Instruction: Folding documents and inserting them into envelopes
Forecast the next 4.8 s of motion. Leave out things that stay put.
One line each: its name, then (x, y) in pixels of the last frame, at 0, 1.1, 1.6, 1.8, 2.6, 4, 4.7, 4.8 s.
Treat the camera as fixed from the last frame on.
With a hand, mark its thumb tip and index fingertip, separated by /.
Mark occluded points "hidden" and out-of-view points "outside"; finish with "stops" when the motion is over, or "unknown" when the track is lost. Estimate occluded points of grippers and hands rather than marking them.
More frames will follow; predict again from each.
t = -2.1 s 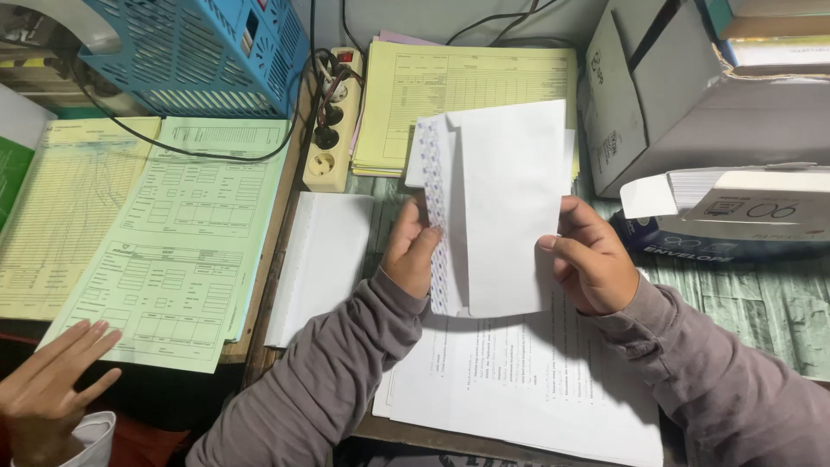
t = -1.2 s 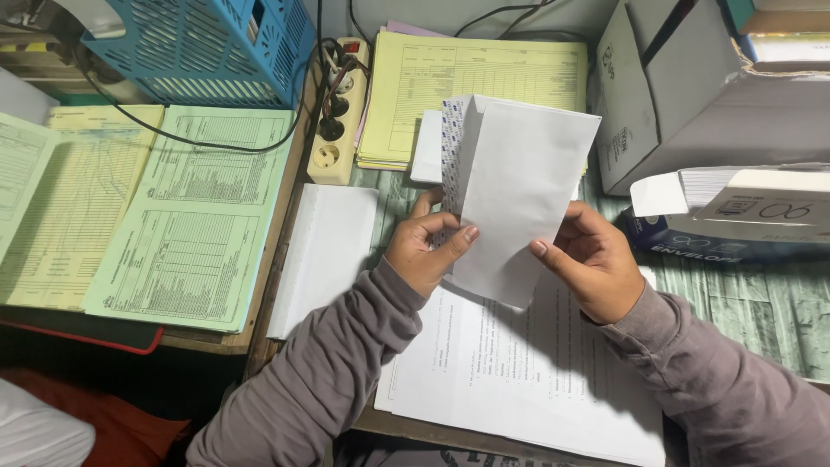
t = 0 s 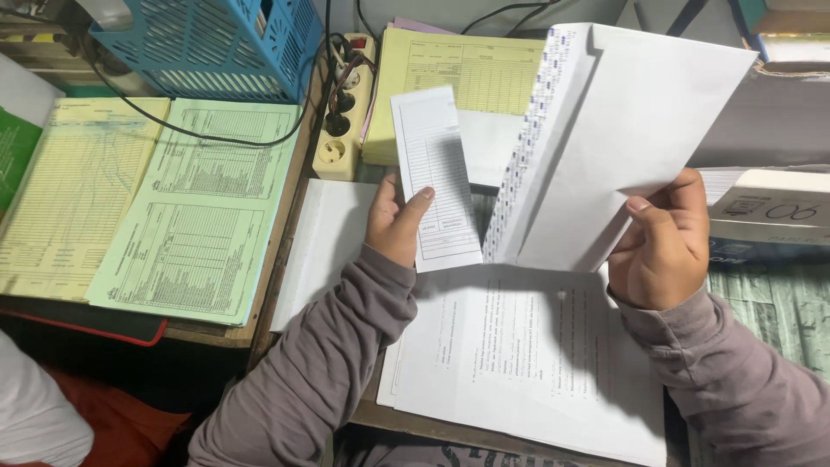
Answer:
white envelope: (610, 149) (561, 191) (526, 247) (530, 259) (520, 286) (499, 280) (495, 346) (503, 345)
printed TOP form sheet: (436, 179) (552, 366) stops
stack of white envelopes: (324, 249) (324, 249) (324, 249) (324, 249) (346, 282) (374, 292) (560, 329) (568, 328)
left hand: (427, 189)/(421, 175) (493, 268)/(514, 258) (489, 252)/(488, 223) (444, 249)/(446, 228) (394, 216)/(369, 181) (409, 231)/(414, 187) (585, 267)/(608, 197) (586, 260)/(614, 190)
right hand: (638, 206)/(653, 184) (613, 208)/(620, 186) (576, 217)/(579, 192) (576, 209)/(582, 184) (557, 224)/(566, 212) (542, 236)/(537, 207) (599, 268)/(542, 213) (610, 262)/(550, 202)

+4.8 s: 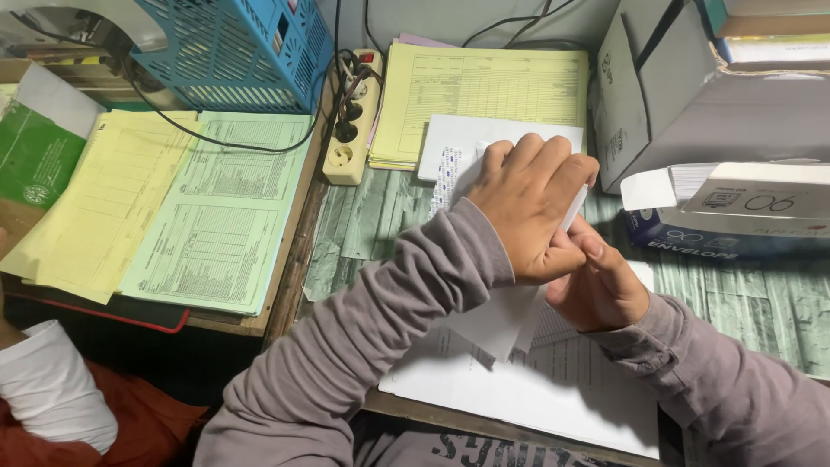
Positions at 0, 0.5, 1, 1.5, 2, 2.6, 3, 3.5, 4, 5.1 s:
stack of white envelopes: (532, 292) (553, 226) (530, 208) (483, 236) (498, 188) (502, 193) (480, 169) (421, 214) (328, 210) (343, 239)
left hand: (565, 245)/(587, 179) (555, 208)/(607, 113) (501, 216)/(508, 209) (441, 222)/(468, 197) (428, 188)/(393, 137) (437, 220)/(418, 175) (418, 186)/(399, 183) (432, 214)/(416, 174) (364, 261)/(341, 169) (372, 243)/(320, 196)
right hand: (585, 245)/(534, 194) (542, 236)/(551, 193) (547, 228)/(552, 183) (552, 232)/(544, 193) (562, 199)/(575, 184) (576, 193)/(584, 175) (563, 202)/(582, 187) (510, 258)/(500, 267) (496, 329)/(487, 284) (494, 314)/(474, 271)

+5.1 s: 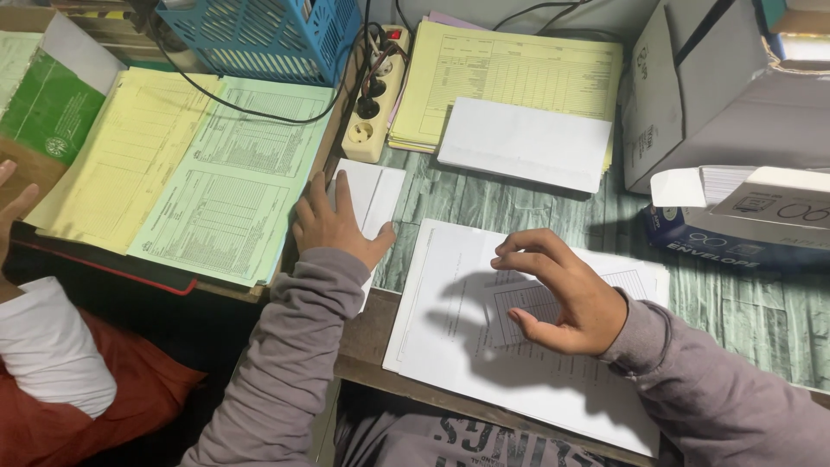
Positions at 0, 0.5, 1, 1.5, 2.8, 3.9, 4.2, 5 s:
printed TOP form sheet: (534, 304) (534, 304) (534, 304) (557, 295) (549, 197) (522, 207) (523, 207) (531, 205)
stack of white printed documents: (519, 353) (519, 353) (519, 353) (519, 353) (519, 353) (519, 353) (519, 353) (535, 333)
left hand: (388, 227)/(339, 175) (505, 321)/(519, 259) (504, 363)/(531, 249) (518, 421)/(550, 349) (500, 228)/(464, 163) (462, 216)/(453, 174) (470, 214)/(464, 213) (508, 326)/(498, 237)
right hand: (510, 307)/(494, 262) (599, 310)/(575, 256) (581, 353)/(575, 262) (584, 335)/(581, 260) (605, 242)/(590, 237) (574, 247)/(573, 212) (570, 245)/(571, 218) (590, 371)/(615, 281)

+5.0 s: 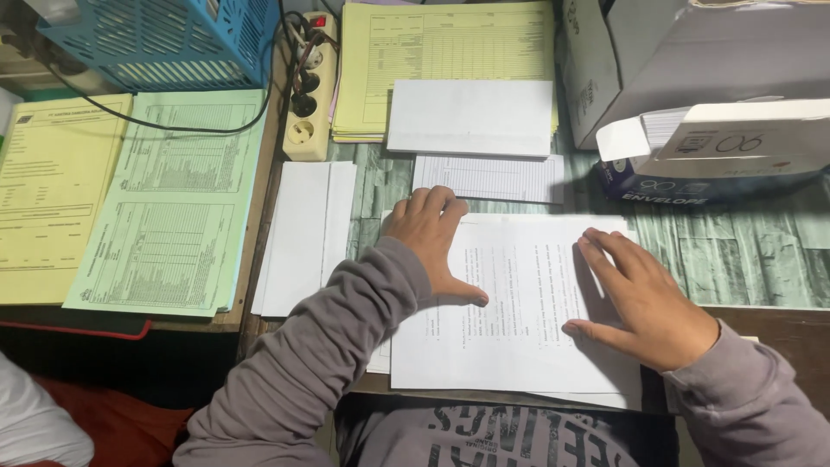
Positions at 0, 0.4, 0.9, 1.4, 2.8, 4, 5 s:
stack of white printed documents: (512, 306) (510, 309) (511, 314) (557, 288) (514, 294) (505, 300) (505, 300)
left hand: (486, 302)/(462, 215) (482, 301)/(453, 224) (465, 260)/(468, 240) (380, 284)/(381, 232) (393, 269)/(396, 253) (499, 343)/(503, 270) (495, 352)/(504, 249)
right hand: (571, 331)/(581, 239) (577, 327)/(583, 251) (601, 292)/(653, 204) (692, 285)/(709, 301) (638, 290)/(667, 198) (518, 315)/(515, 247) (535, 233)/(519, 188)

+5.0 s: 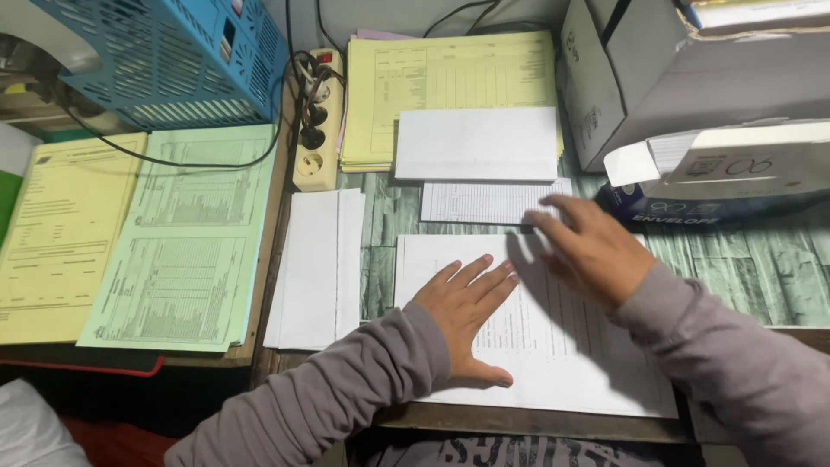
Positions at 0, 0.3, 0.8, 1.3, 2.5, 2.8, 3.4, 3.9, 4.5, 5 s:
printed TOP form sheet: (495, 202) (493, 207) (488, 193) (482, 239) (455, 269) (468, 277) (475, 266) (500, 243) (572, 248) (536, 257)
left hand: (513, 383)/(517, 276) (521, 367)/(520, 274) (463, 249)/(414, 227) (467, 267)/(405, 166) (480, 274)/(455, 212) (506, 311)/(484, 243) (468, 250)/(455, 201) (413, 232)/(436, 220) (448, 301)/(446, 253) (502, 291)/(488, 253)
right hand: (547, 258)/(529, 215) (532, 229)/(518, 200) (588, 212)/(585, 205) (591, 259)/(606, 244) (533, 270)/(535, 261) (497, 296)/(493, 247) (491, 316)/(484, 240) (508, 277)/(495, 238) (588, 273)/(562, 246) (545, 267)/(526, 246)

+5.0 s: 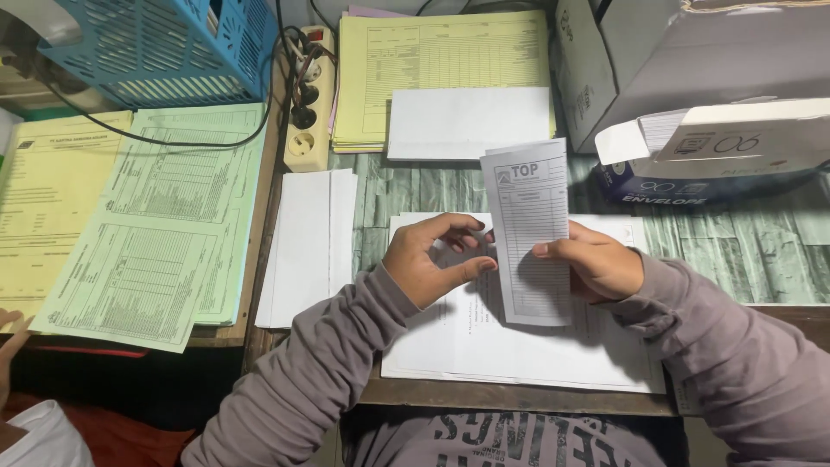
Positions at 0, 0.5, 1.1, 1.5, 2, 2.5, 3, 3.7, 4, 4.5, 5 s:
printed TOP form sheet: (529, 235) (502, 248) (493, 250) (481, 251) (490, 248) (493, 200) (519, 310) (519, 300) (522, 301) (516, 299) (522, 302)
left hand: (496, 266)/(482, 229) (478, 231)/(468, 229) (470, 230)/(463, 212) (479, 236)/(462, 230) (465, 232)/(449, 231) (381, 195)/(376, 192) (411, 283)/(395, 238) (487, 319)/(486, 263) (523, 360)/(518, 275) (521, 362)/(500, 248) (496, 385)/(471, 245)
right hand: (538, 245)/(520, 226) (519, 263)/(487, 227) (520, 256)/(489, 217) (504, 279)/(483, 226) (495, 263)/(503, 238) (586, 208)/(587, 197) (624, 307)/(640, 256) (614, 293)/(627, 253) (523, 324)/(509, 253) (517, 351)/(516, 251) (576, 345)/(575, 238)

